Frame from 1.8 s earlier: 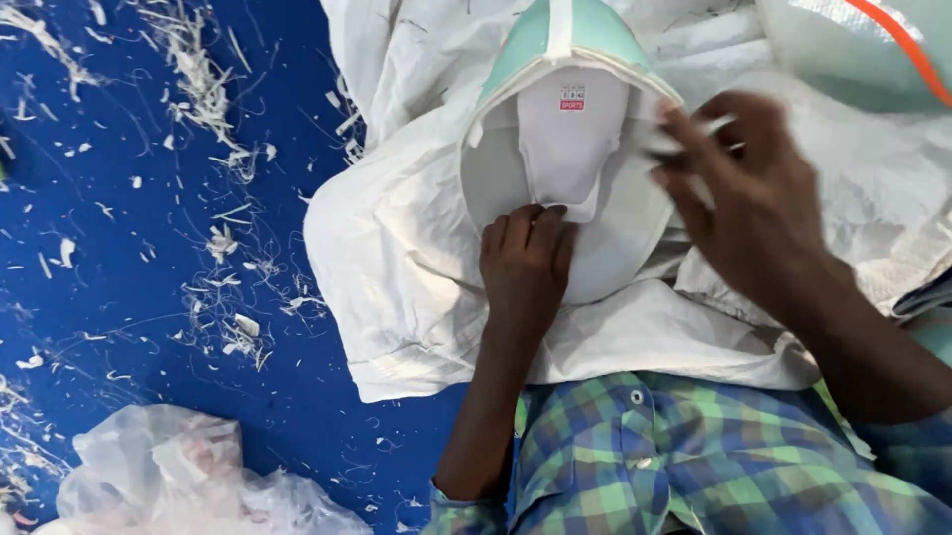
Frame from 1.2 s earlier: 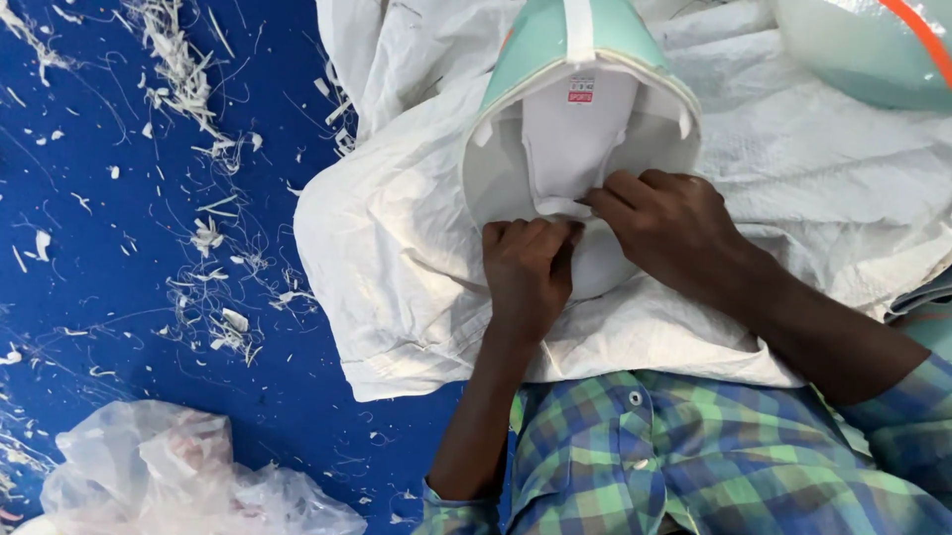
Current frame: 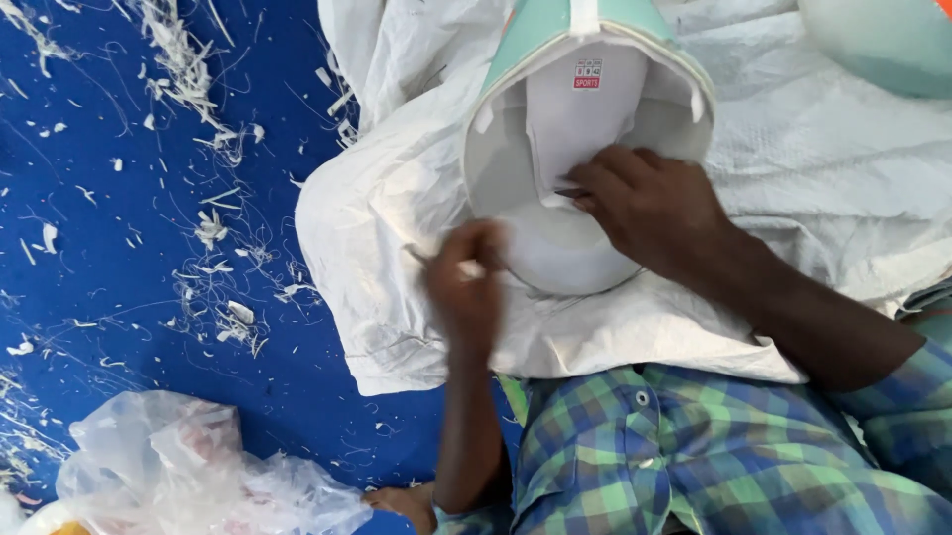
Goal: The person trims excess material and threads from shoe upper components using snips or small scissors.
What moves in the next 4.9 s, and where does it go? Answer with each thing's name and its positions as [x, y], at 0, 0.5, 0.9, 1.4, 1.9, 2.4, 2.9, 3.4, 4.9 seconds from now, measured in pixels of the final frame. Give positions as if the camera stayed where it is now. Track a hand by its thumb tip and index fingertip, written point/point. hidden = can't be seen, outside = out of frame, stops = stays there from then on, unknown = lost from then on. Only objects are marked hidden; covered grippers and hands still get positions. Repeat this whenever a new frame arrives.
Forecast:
mint and white shoe upper with orange stripes: [588, 131] [574, 138] [612, 108] [681, 53] [673, 68] [586, 110] [541, 132] [542, 137] [629, 120]
small dark thread snips: [574, 192] [719, 147] [758, 146] [857, 88] [851, 100] [747, 130] [740, 132] [733, 134] hidden
left hand: [480, 242]/[480, 236] [511, 248]/[451, 225] [484, 230]/[439, 187] [402, 213]/[397, 185] [464, 192]/[424, 142] [432, 219]/[486, 156] [440, 231]/[497, 158] [452, 241]/[516, 155] [450, 209]/[481, 141]
right hand: [588, 206]/[580, 181] [635, 165]/[688, 92] [715, 104]/[729, 105] [827, 34]/[849, 29] [820, 40]/[821, 43] [709, 98]/[707, 99] [656, 139]/[645, 122] [670, 128]/[682, 77] [791, 98]/[812, 38]

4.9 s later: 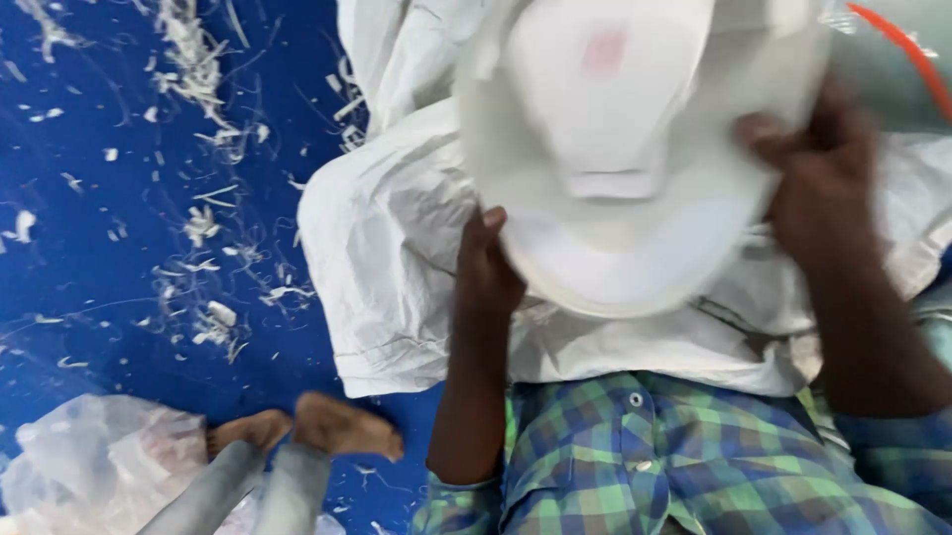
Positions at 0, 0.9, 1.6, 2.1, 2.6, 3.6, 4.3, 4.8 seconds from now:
mint and white shoe upper with orange stripes: [632, 141] outside outside outside outside hidden hidden outside
mint and white shoe upper with orange stripes: hidden hidden [725, 112] [720, 131] [650, 143] [573, 229] [659, 180] [679, 179]
small dark thread snips: hidden hidden hidden hidden hidden [718, 105] [589, 241] hidden
left hand: [467, 212]/[495, 156] [811, 130]/[814, 93] [652, 166]/[623, 143] [644, 187]/[617, 162] [531, 204]/[520, 185] [454, 222]/[460, 223] [605, 257]/[599, 257] [588, 266]/[586, 268]
right hand: [772, 128]/[787, 80] outside [882, 62]/outside [881, 54]/[928, 28] [842, 54]/[879, 26] [649, 140]/[654, 74] [643, 271]/[610, 190] [666, 278]/[628, 231]

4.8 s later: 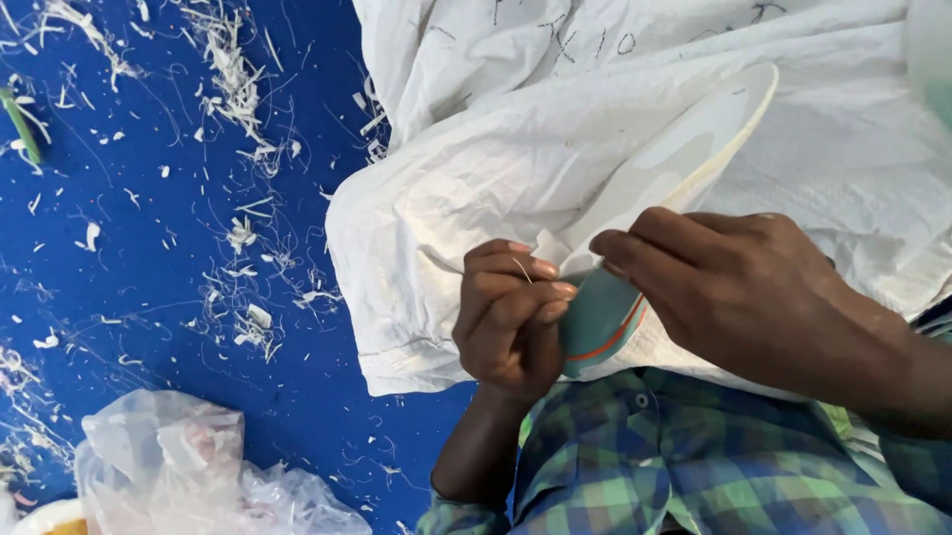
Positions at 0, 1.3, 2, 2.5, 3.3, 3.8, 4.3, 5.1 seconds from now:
mint and white shoe upper with orange stripes: [654, 201] [626, 180] [645, 195] [685, 190] [568, 224] [586, 220] [579, 215] [595, 208]
small dark thread snips: hidden [780, 190] [611, 268] [612, 243] [693, 175] [705, 164] [608, 200] [745, 160]
left hand: [562, 286]/[561, 287] [468, 224]/[491, 240] [489, 245]/[521, 244] [606, 289]/[592, 274] [494, 234]/[460, 191] [568, 217]/[567, 194] [558, 194]/[558, 197] [588, 174]/[561, 138]
right hand: [652, 296]/[612, 248] [722, 151]/[750, 99] [650, 269]/[630, 195] [664, 287]/[635, 249] [648, 190]/[659, 137] [662, 188]/[681, 131] [602, 215]/[606, 184] [708, 174]/[734, 144]

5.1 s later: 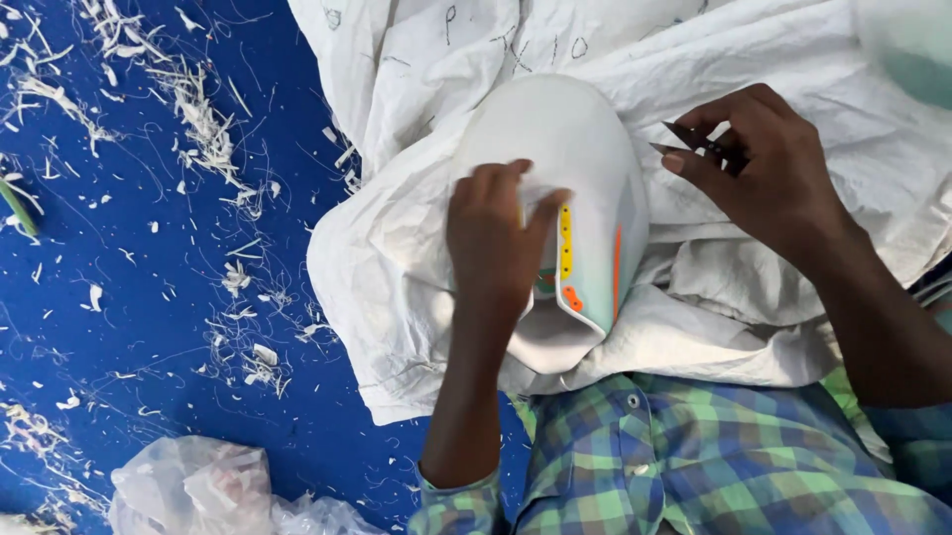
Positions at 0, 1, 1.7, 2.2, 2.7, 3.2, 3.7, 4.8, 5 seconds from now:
mint and white shoe upper with orange stripes: [553, 215] [535, 213] [473, 141] [475, 125] [478, 108] [465, 119] [480, 119] stops
small dark thread snips: [699, 146] [617, 178] [634, 200] [651, 169] [652, 170] [652, 189] [652, 203] [671, 170] [647, 193]
left hand: [541, 183]/[509, 151] [461, 214]/[411, 180] [428, 187]/[402, 156] [538, 253]/[505, 208] [524, 236]/[520, 219] [499, 236]/[484, 211] [517, 243]/[497, 212] [526, 240]/[518, 225] [527, 237]/[524, 225]
right hand: [665, 164]/[686, 131] [601, 206]/[599, 173] [589, 241]/[580, 172] [600, 174]/[597, 170] [596, 182]/[599, 167] [648, 184]/[615, 174] [620, 230]/[602, 207] [646, 194]/[652, 168] [622, 212]/[637, 167]

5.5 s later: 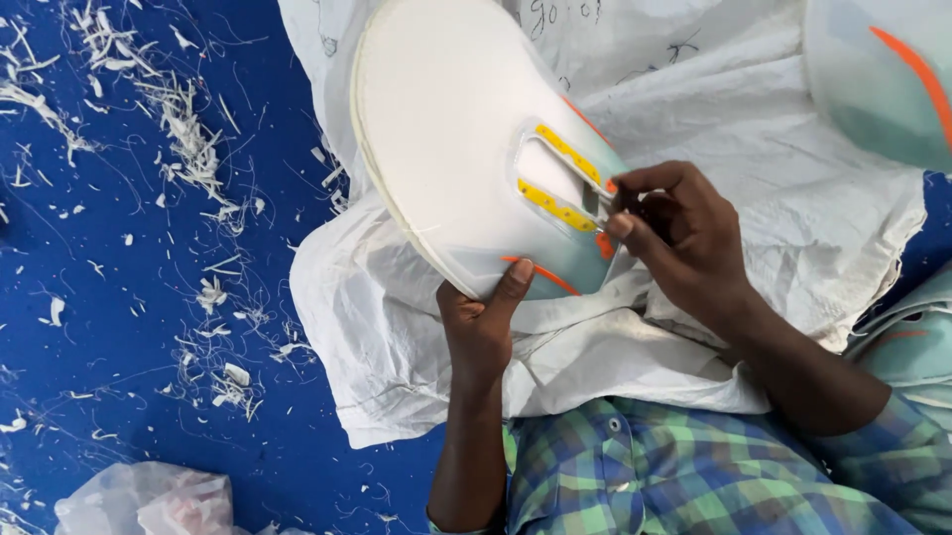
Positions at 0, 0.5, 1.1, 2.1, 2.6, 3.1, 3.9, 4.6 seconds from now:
mint and white shoe upper with orange stripes: [479, 152] [518, 187] [520, 200] [490, 146] [491, 145] [450, 140] [470, 147] [472, 164]
small dark thread snips: [617, 211] [643, 245] [619, 244] [646, 224] [637, 212] [680, 178] [608, 215] [701, 186]
left hand: [527, 266]/[524, 255] [496, 248]/[463, 217] [369, 213]/[396, 202] [521, 255]/[513, 244] [521, 256]/[516, 249] [507, 248]/[499, 238] [518, 255]/[511, 247] [420, 245]/[424, 206]
right hand: [616, 223]/[621, 195] [592, 249]/[589, 230] [580, 263]/[576, 242] [589, 238]/[595, 195] [588, 217]/[600, 182] [628, 194]/[637, 162] [575, 224]/[571, 196] [682, 153]/[668, 104]

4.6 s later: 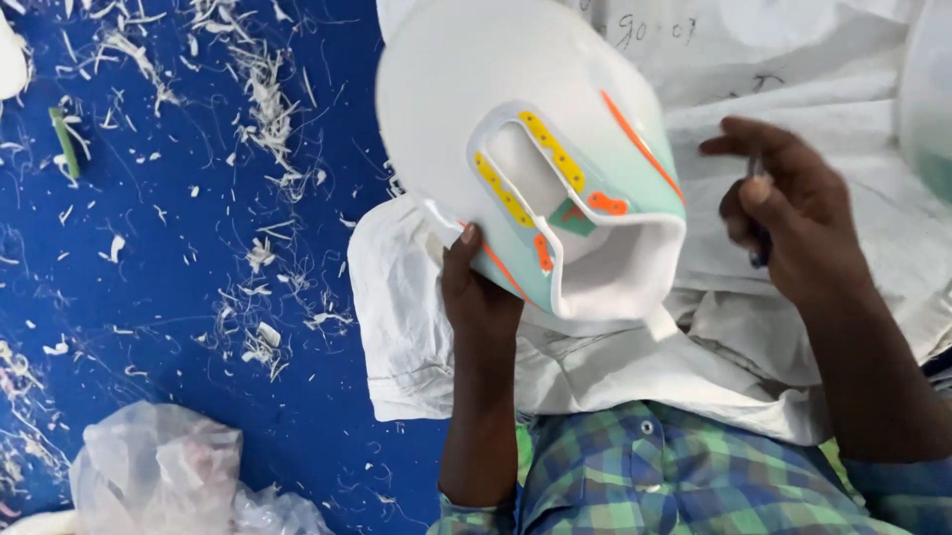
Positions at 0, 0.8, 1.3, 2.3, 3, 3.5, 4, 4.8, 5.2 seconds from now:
mint and white shoe upper with orange stripes: [528, 163] [613, 148] [601, 128] [554, 127] [560, 133] [584, 138] [578, 140] [573, 161] [533, 177]
small dark thread snips: [756, 208] [747, 215] [730, 193] [684, 185] [692, 185] [687, 194] [696, 208] [697, 181] [765, 168]
left hand: [468, 234]/[474, 199] [518, 231]/[452, 183] [622, 278]/[590, 251] [606, 265]/[591, 245] [607, 273]/[594, 252] [612, 282]/[601, 259] [615, 282]/[605, 260] [558, 280]/[556, 282] [531, 272]/[530, 265]
right hand: [742, 173]/[731, 127] [734, 170]/[726, 171] [719, 154]/[691, 156] [657, 206]/[642, 143] [675, 203]/[661, 159] [667, 221]/[639, 183] [650, 210]/[651, 187] [643, 199]/[632, 174] [810, 94]/[809, 118]

